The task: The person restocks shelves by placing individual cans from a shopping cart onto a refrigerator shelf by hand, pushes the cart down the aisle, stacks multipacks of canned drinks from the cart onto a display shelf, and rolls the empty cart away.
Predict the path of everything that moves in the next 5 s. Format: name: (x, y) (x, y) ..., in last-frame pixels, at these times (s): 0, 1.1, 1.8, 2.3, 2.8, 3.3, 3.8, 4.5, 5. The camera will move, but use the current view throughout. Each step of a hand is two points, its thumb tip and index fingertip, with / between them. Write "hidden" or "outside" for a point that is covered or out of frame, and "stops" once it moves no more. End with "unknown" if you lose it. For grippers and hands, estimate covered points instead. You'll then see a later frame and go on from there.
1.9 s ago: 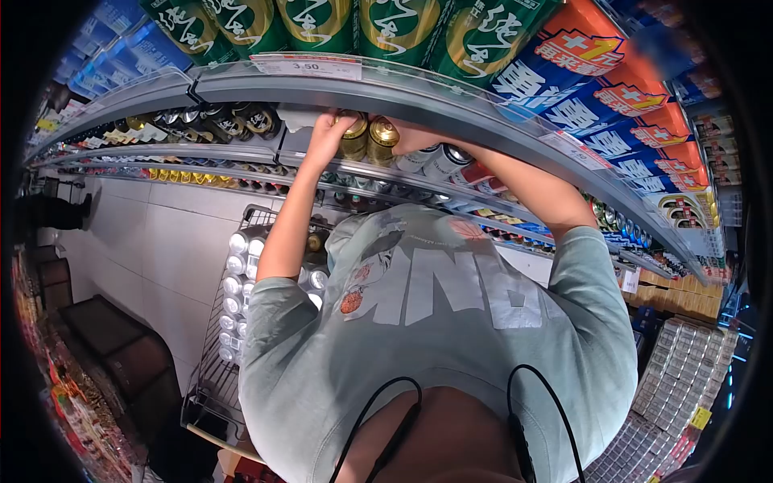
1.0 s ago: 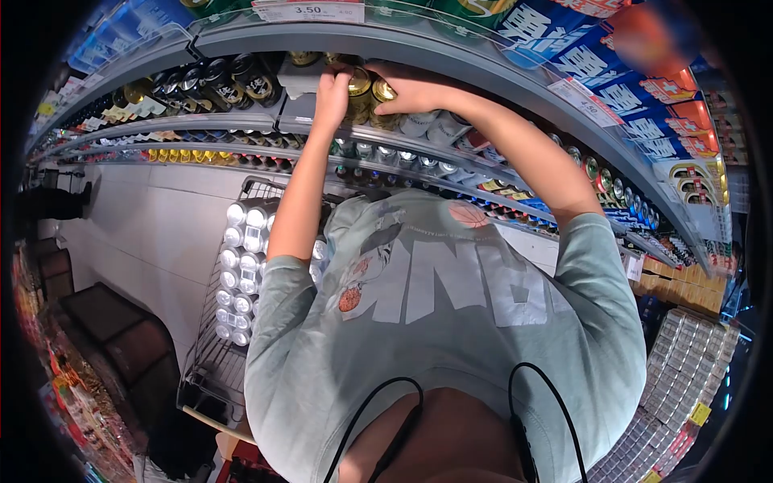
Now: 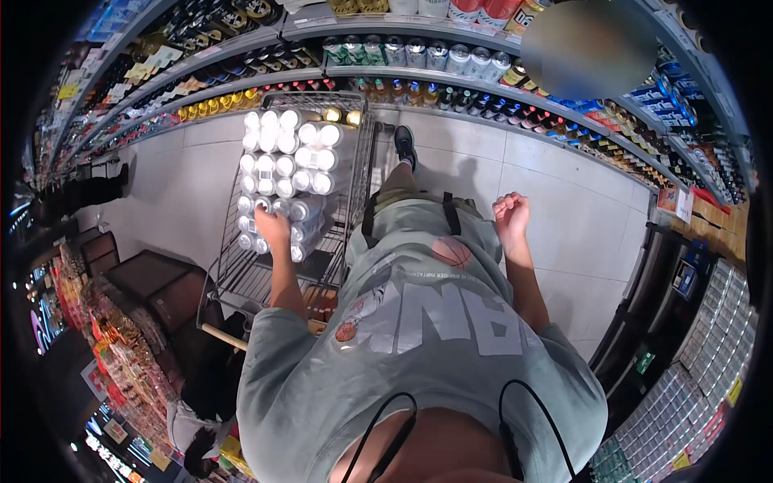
gold drink can: (353, 118) (353, 118) (353, 118) (336, 125) (353, 134) (356, 136) (335, 122) (453, 111) (484, 130)
gold drink can: (333, 116) (333, 116) (333, 116) (333, 116) (333, 116) (333, 116) (333, 116) (314, 125) (306, 119)
wire shopping cart: (290, 229) (273, 232) (247, 229) (240, 215) (221, 148) stops
six-pack of silver cans: (316, 159) (307, 164) (290, 163) (290, 160) (277, 142) stops
left hand: (275, 211)/(258, 205) (270, 298)/(254, 287) (262, 294)/(246, 288) (259, 285)/(247, 283) (344, 238)/(344, 237) (319, 182)/(317, 182) (286, 115)/(279, 110) (319, 118)/(315, 112) (325, 117)/(307, 105)
right hand: (518, 196)/(514, 199) (424, 201)/(419, 200) (351, 203)/(352, 198) (298, 128)/(294, 119) (326, 125)/(320, 117) (330, 122)/(328, 119) (324, 112)/(314, 92) (435, 82)/(453, 71) (478, 115)/(496, 103)

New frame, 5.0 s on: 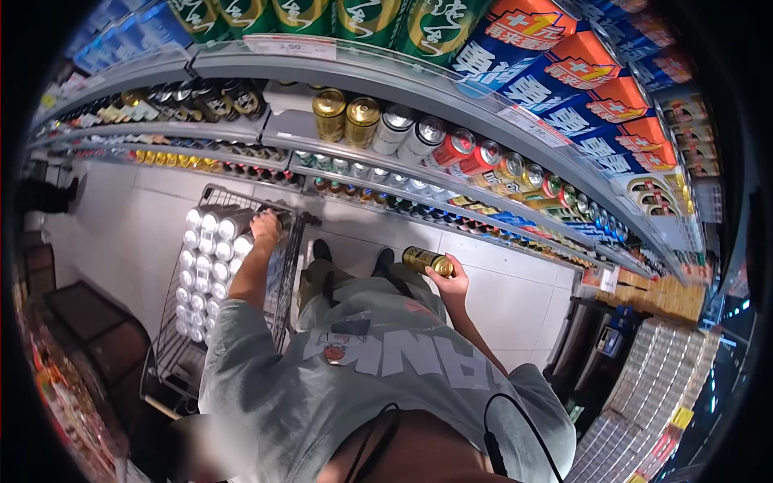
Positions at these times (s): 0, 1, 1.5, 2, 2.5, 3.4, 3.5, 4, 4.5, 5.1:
gold drink can: (428, 262) (354, 187) (293, 106) (299, 112) stops
gold drink can: (266, 225) (257, 131) (267, 98) (270, 104) stops
left hand: (285, 231)/(269, 214) (260, 132)/(240, 109) (274, 102)/(275, 72) (273, 108)/(271, 85) (258, 101)/(250, 87) (309, 173)/(304, 166) (305, 181)/(300, 174) (331, 271)/(329, 265) (317, 344)/(316, 337) (224, 425)/(235, 401)
right hand: (429, 269)/(445, 255) (367, 214)/(361, 173) (279, 125)/(282, 88) (279, 118)/(278, 88) (252, 159)/(264, 153) (512, 461)/(424, 406) (516, 467)/(447, 419) outside/(494, 459) (468, 399)/(442, 431) (272, 467)/(281, 465)

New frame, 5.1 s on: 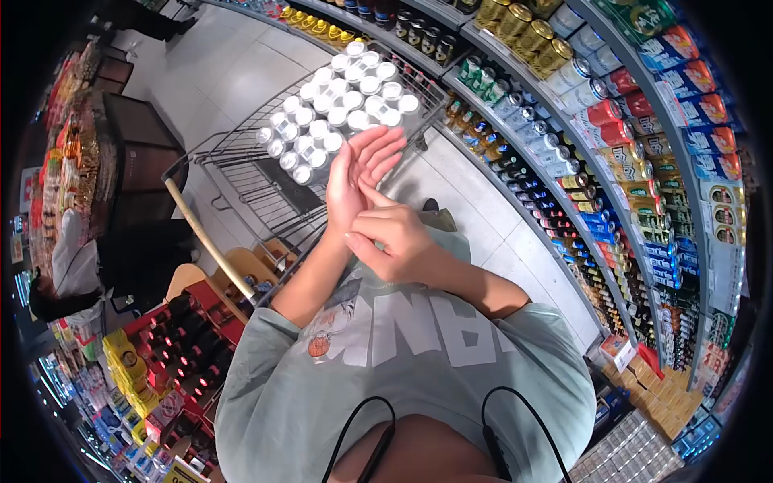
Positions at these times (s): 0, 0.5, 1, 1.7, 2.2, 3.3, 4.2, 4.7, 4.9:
wire shopping cart: (302, 157) (302, 157) (317, 171) (333, 205) (341, 206) (357, 223) (380, 240) (392, 258) (402, 265)
six-pack of silver cans: (383, 109) (383, 109) (389, 116) (406, 152) (410, 156) (428, 171) (457, 191) (473, 213) (481, 223)
left hand: (342, 142)/(384, 126) (296, 225)/(319, 216) (254, 205)/(234, 198) (250, 199)/(243, 204) (250, 209)/(243, 212) (265, 228)/(265, 236) (313, 274)/(314, 279) (335, 297)/(336, 302) (348, 312)/(349, 317)
right hand: (353, 241)/(367, 247) (279, 314)/(281, 307) (366, 118)/(377, 140) (415, 84)/(424, 85) (414, 82)/(423, 83) (430, 93)/(435, 94) (460, 118)/(467, 119) (480, 140)/(485, 141) (489, 151)/(493, 152)

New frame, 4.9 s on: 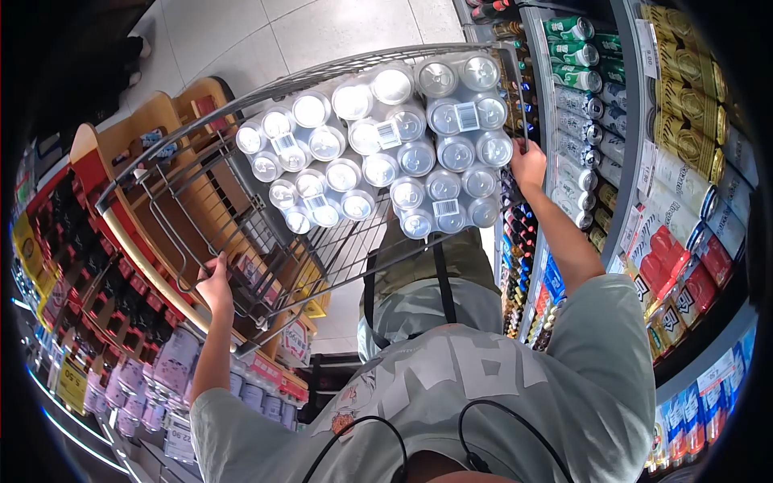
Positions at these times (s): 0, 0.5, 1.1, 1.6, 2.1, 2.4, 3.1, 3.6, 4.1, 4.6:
wire shopping cart: (332, 187) (360, 247) (381, 292) (389, 310) (397, 319) (409, 329) (403, 345) (388, 349) (388, 349) (393, 363)
six-pack of silver cans: (444, 203) (450, 257) (457, 298) (455, 314) (455, 328) (455, 343) (434, 360) (419, 366) (422, 362) (427, 369)
left hand: (220, 255)/(220, 260) (254, 300)/(253, 302) (288, 331)/(287, 334) (304, 343)/(303, 343) (312, 347)/(310, 347) (323, 348)/(320, 349) (327, 349)/(324, 350) (314, 350)/(309, 350) (315, 350)/(311, 348) (324, 360)/(321, 358)
right hand: (514, 140)/(519, 145) (515, 194)/(519, 198) (514, 242)/(516, 243) (506, 266)/(508, 265) (505, 288)/(507, 289) (501, 312)/(502, 312) (475, 340)/(475, 340) (460, 349)/(460, 348) (464, 346)/(465, 345) (450, 366)/(461, 364)

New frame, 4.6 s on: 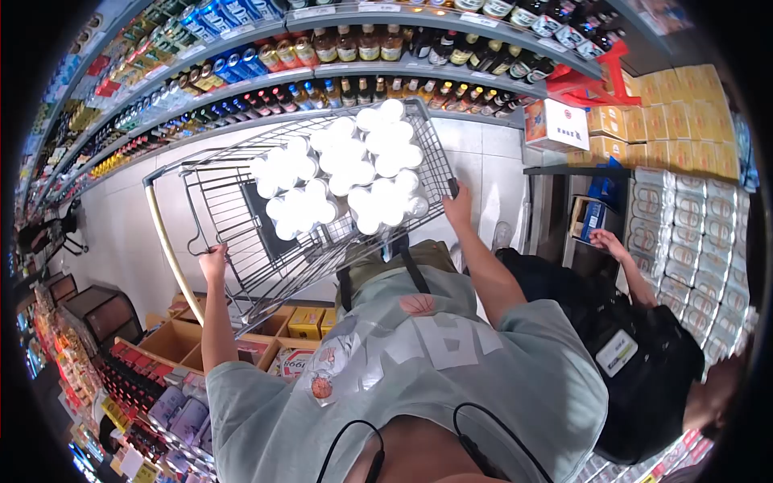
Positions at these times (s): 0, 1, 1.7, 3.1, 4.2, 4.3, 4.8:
wire shopping cart: (302, 205) (308, 210) (308, 210) (321, 209) (286, 198) stops
six-pack of silver cans: (386, 204) (387, 197) (388, 197) (395, 178) (343, 154) stops
left hand: (223, 243)/(224, 247) (229, 262)/(215, 262) (236, 274)/(226, 271) (284, 308)/(285, 313) (273, 304)/(272, 310) stops
right hand: (444, 196)/(457, 184) (434, 257)/(433, 254) (449, 202)/(447, 203) (405, 115)/(407, 112) (343, 99)/(345, 96) (340, 99)/(343, 97) (349, 103)/(351, 99)

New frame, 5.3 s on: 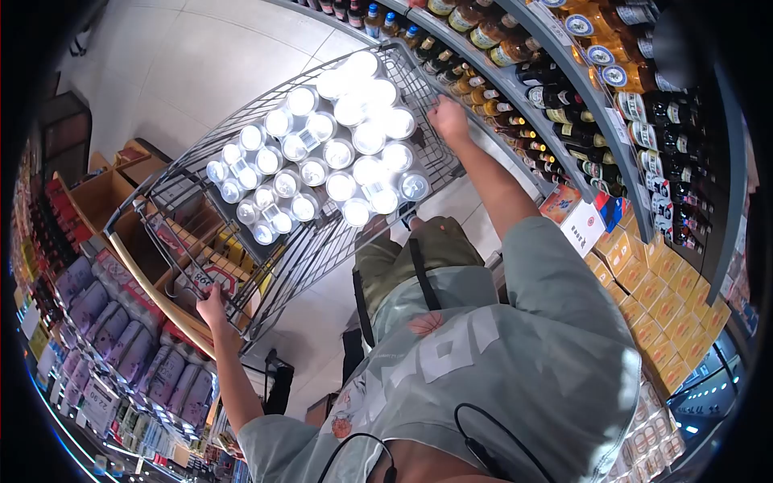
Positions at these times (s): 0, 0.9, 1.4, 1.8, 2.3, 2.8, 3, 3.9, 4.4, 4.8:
wire shopping cart: (286, 191) (280, 204) (307, 206) (334, 222) (367, 223) (416, 249) (425, 251) (455, 283) stops
six-pack of silver cans: (379, 186) (387, 223) (412, 256) (435, 280) (464, 294) (487, 311) (493, 311) (505, 324) (512, 361) (514, 436)
left hand: (214, 281)/(216, 287) (216, 287)/(213, 298) (223, 287)/(216, 289) (238, 293)/(228, 288) (270, 292)/(260, 294) (318, 327)/(282, 326) (328, 329)/(302, 326) (490, 330)/(480, 321) (489, 365)/(488, 357) (510, 436)/(513, 434)
right hand: (433, 109)/(439, 103) (462, 165)/(465, 166) (487, 218)/(487, 222) (494, 281)/(492, 277) (468, 321)/(457, 315) (486, 383)/(483, 377) (495, 388)/(491, 381) (517, 335)/(520, 330) (522, 371)/(522, 367) (507, 440)/(507, 441)

